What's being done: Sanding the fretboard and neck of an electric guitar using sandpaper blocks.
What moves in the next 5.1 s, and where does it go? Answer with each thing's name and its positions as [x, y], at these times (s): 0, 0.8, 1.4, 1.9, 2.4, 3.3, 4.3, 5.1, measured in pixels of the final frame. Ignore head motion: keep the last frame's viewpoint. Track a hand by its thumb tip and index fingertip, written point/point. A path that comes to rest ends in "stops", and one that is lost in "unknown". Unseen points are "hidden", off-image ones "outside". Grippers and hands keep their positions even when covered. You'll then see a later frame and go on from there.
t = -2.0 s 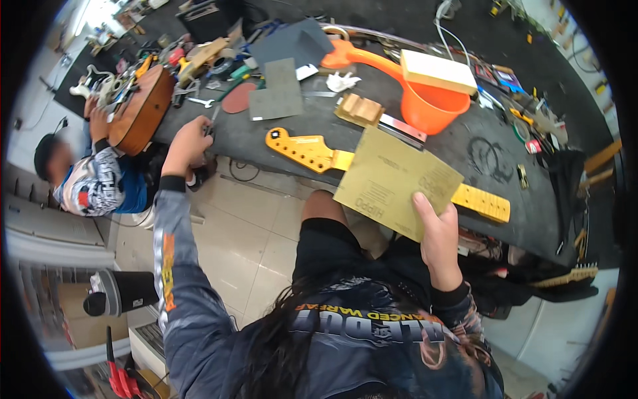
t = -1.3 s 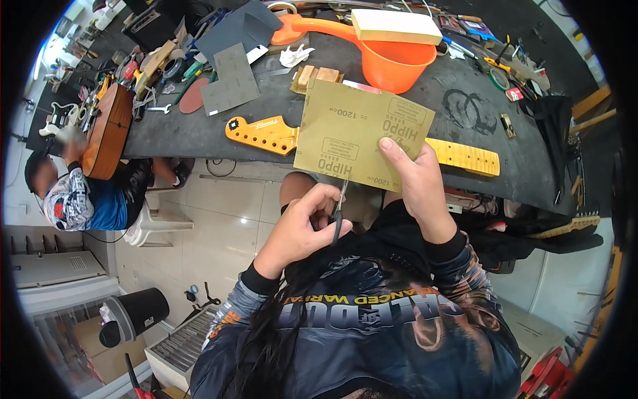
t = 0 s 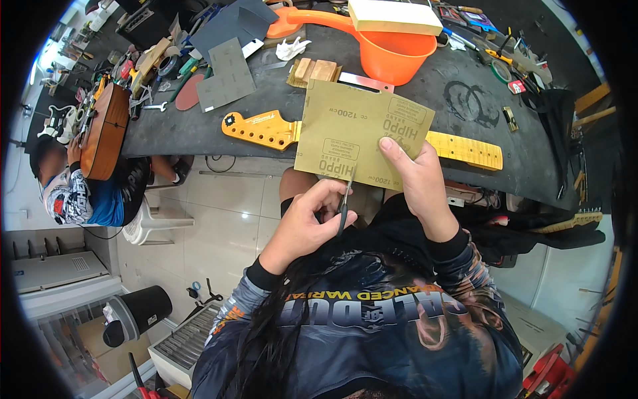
black-handled scissors: [344, 203] [343, 203] [344, 202] [345, 204] [347, 202] [353, 196] hidden [362, 218]
yellow-green sandpaper sheet: [363, 134] [356, 142] [356, 149] [356, 157] [350, 161] [345, 173] [389, 207] [386, 202]
left hand: [353, 219]/[348, 195] [350, 217]/[342, 193] [348, 217]/[340, 211] [350, 216]/[342, 208] [353, 213]/[350, 193] [361, 214]/[345, 183] [369, 221]/[361, 190] [370, 226]/[364, 191]
right hand: [385, 140]/[374, 132] [380, 149]/[372, 139] [379, 157]/[373, 146] [376, 165]/[370, 154] [373, 170]/[367, 158] [370, 179]/[368, 167] [399, 193]/[375, 169] [397, 202]/[359, 178]

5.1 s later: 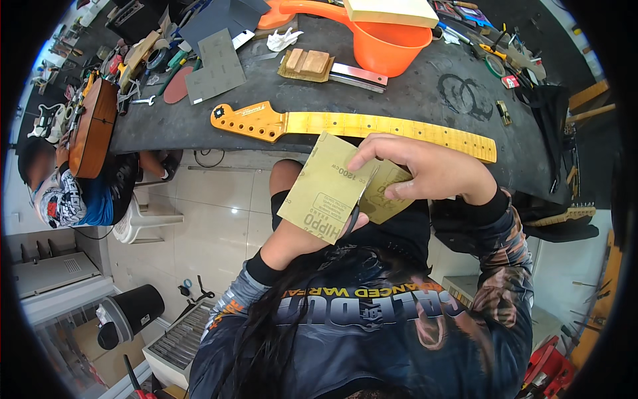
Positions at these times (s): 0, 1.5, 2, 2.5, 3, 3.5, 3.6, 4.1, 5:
black-handled scissors: [356, 211] [250, 190] [188, 154] [129, 144] [186, 85] [175, 115] [182, 136] [250, 168] [343, 193]
yellow-green sandpaper sheet: [385, 194] [368, 193] [323, 181] [339, 118] [401, 88] [457, 106] stops
yellow-green sandpaper piece: [325, 188] [316, 136] [232, 120] [156, 116] stops
dark grey sandpaper sheet: [219, 68] [219, 68] [219, 68] [219, 68] [220, 65] [221, 84] [239, 103] [330, 124] [403, 115]
left hand: [364, 219]/[357, 183] [267, 196]/[266, 164] [206, 146]/[192, 138] [142, 132]/[132, 140] [199, 86]/[186, 84] [190, 107]/[171, 102] [205, 127]/[180, 121] [274, 175]/[252, 156] [353, 211]/[340, 185]
right hand: [392, 195]/[353, 170] [397, 175]/[354, 138] [359, 164]/[323, 138] [376, 119]/[368, 101] [433, 103]/[428, 84] [435, 103]/[432, 91] [374, 118]/[370, 91] [339, 148]/[335, 99] [405, 136]/[425, 94]

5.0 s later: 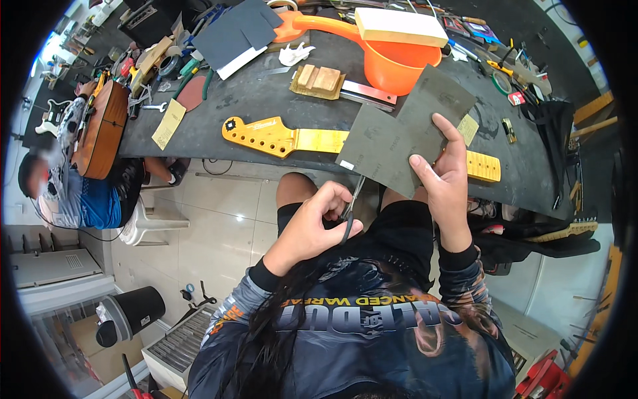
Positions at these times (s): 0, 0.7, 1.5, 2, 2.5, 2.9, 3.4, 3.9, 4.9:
dark grey sandpaper sheet: [411, 135] [407, 135] [403, 133] [402, 133] [402, 134] [404, 135] [404, 136] [403, 137] [400, 142]
right hand: [413, 157]/[433, 115] [407, 160]/[425, 115] [401, 159]/[419, 115] [400, 160]/[419, 116] [402, 160]/[419, 116] [401, 163]/[420, 118] [402, 164]/[420, 118] [401, 164]/[419, 118] [397, 171]/[414, 123]

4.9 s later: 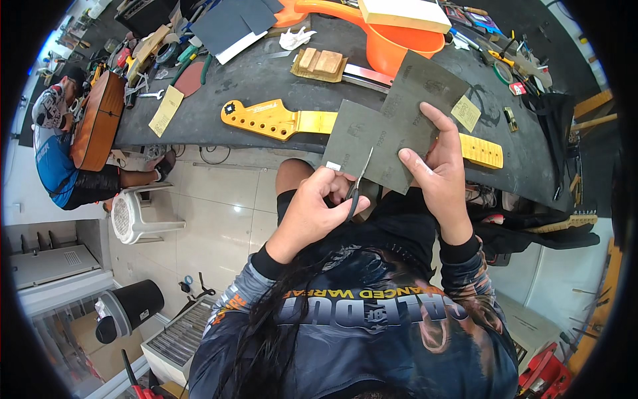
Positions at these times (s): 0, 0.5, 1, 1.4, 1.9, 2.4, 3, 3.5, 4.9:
black-handled scissors: [356, 188] [359, 187] [361, 186] [365, 188] [368, 185] [368, 186] [366, 189] [301, 191] [226, 188]
dark grey sandpaper sheet: [405, 124] [405, 126] [405, 126] [406, 128] [409, 127] [409, 128] [408, 130] [425, 117] [266, 67]
small dark grey sandpaper piece: hidden hidden hidden [349, 155] [350, 155] [349, 156] [348, 158] [378, 116] [271, 177]
left hand: [363, 202]/[352, 180] [366, 199]/[348, 190] [371, 192]/[359, 180] [375, 189]/[365, 176] [377, 188]/[367, 173] [377, 188]/[368, 174] [375, 190]/[365, 171] [318, 201]/[311, 175] [247, 185]/[228, 170]
right hand: [402, 153]/[419, 105] [398, 157]/[415, 108] [397, 159]/[412, 111] [395, 162]/[410, 113] [397, 161]/[413, 112] [397, 162]/[412, 114] [395, 164]/[412, 115] [414, 153]/[432, 103] [284, 55]/[269, 32]

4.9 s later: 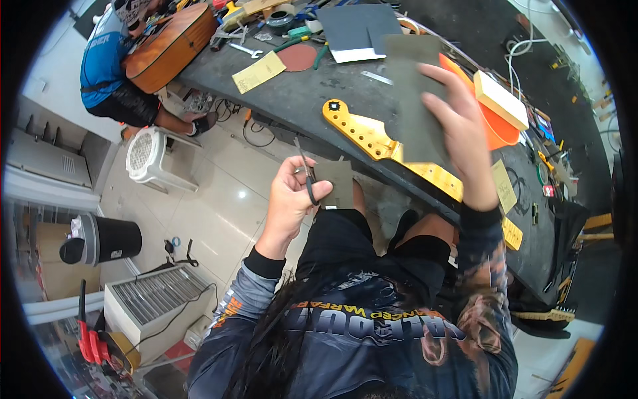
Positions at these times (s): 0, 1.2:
black-handled scissors: [308, 177] [333, 112]
dark grey sandpaper sheet: [418, 100] [352, 68]
small dark grey sandpaper piece: [334, 185] [503, 187]
left hand: [333, 184]/[316, 161] [344, 115]/[332, 93]
right hand: [428, 97]/[422, 70] [517, 182]/[522, 170]

